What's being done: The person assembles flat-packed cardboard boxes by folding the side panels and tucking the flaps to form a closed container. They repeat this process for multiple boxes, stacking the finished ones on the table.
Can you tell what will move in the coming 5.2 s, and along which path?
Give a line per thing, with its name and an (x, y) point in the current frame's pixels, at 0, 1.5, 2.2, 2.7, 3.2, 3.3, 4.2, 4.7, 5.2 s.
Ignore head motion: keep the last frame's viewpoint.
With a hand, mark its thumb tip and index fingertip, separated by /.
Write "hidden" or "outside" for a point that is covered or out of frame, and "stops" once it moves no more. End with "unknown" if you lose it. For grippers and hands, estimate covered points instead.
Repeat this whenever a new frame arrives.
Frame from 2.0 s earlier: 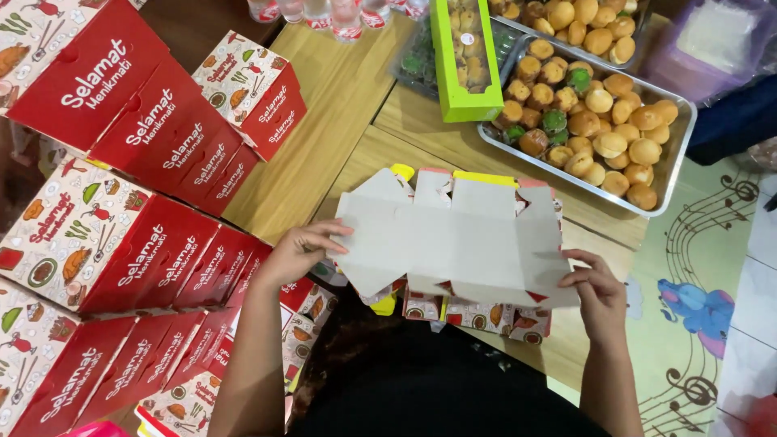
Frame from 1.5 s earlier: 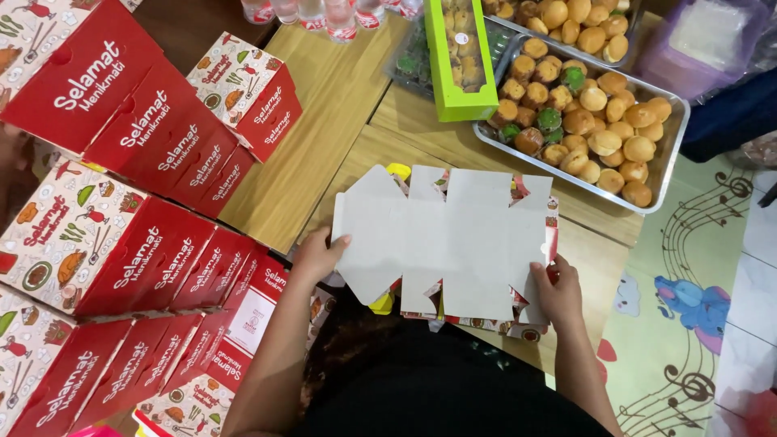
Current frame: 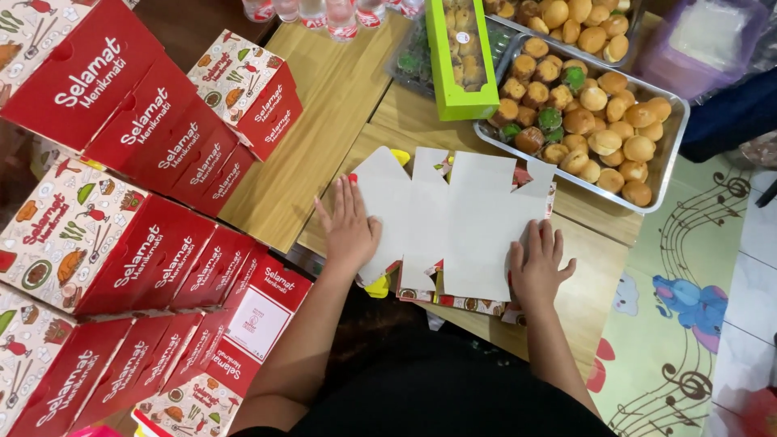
left hand: (372, 221)/(353, 185) (398, 235)/(375, 194) (394, 215)/(372, 185) (416, 184)/(391, 146) (407, 193)/(395, 168) (411, 195)/(394, 165) (399, 195)/(383, 162) (359, 189)/(362, 172) (405, 193)/(400, 181)
right hand: (516, 243)/(532, 224) (417, 311)/(406, 241) (419, 246)/(436, 200) (418, 247)/(423, 208) stops

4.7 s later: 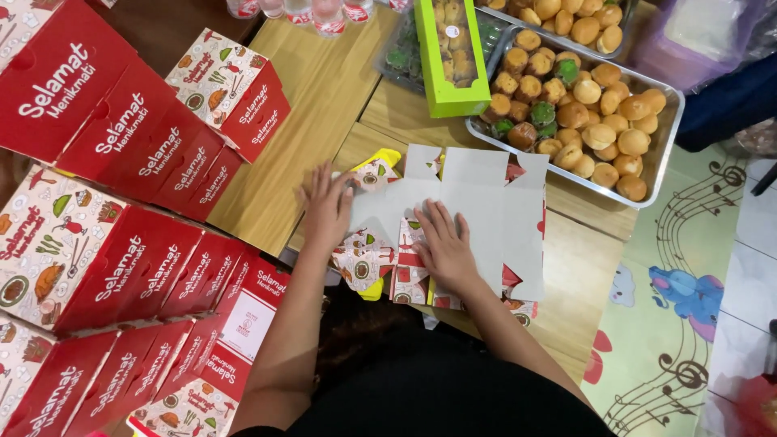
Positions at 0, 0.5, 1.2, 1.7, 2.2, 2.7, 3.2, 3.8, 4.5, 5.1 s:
left hand: (351, 190)/(354, 172) (397, 193)/(392, 180) (417, 206)/(417, 206) (439, 229)/(434, 199) (447, 224)/(437, 193) (456, 224)/(438, 190) (450, 190)/(440, 161) (466, 227)/(467, 194) (482, 242)/(468, 196) (488, 238)/(486, 198)
right hand: (414, 246)/(414, 212) (413, 244)/(412, 212) (412, 245)/(433, 202) (436, 266)/(460, 215) (479, 274)/(475, 266) (459, 226)/(466, 201) (451, 232)/(482, 196) (472, 222)/(478, 193) (543, 195)/(566, 172) (522, 230)/(517, 204)

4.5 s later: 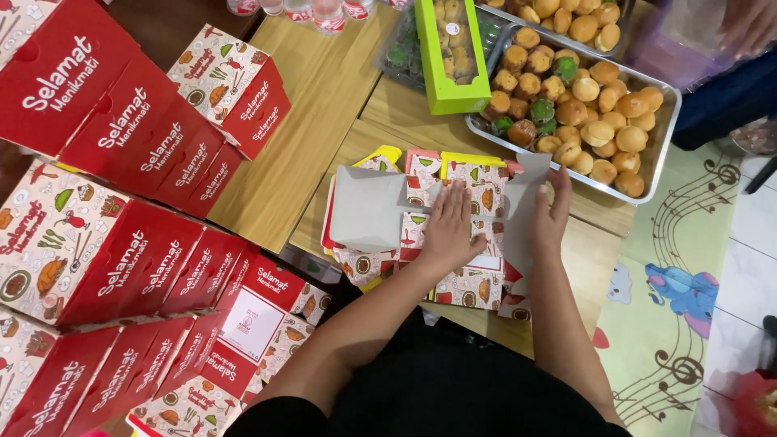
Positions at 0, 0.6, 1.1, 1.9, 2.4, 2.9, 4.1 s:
left hand: (483, 237)/(469, 191) (489, 233)/(486, 194) stops
right hand: (543, 190)/(566, 168) (523, 225)/(517, 200) (524, 290)/(519, 240) (530, 213)/(540, 196) (521, 212)/(538, 197) (517, 205)/(543, 193) (496, 194)/(503, 197)

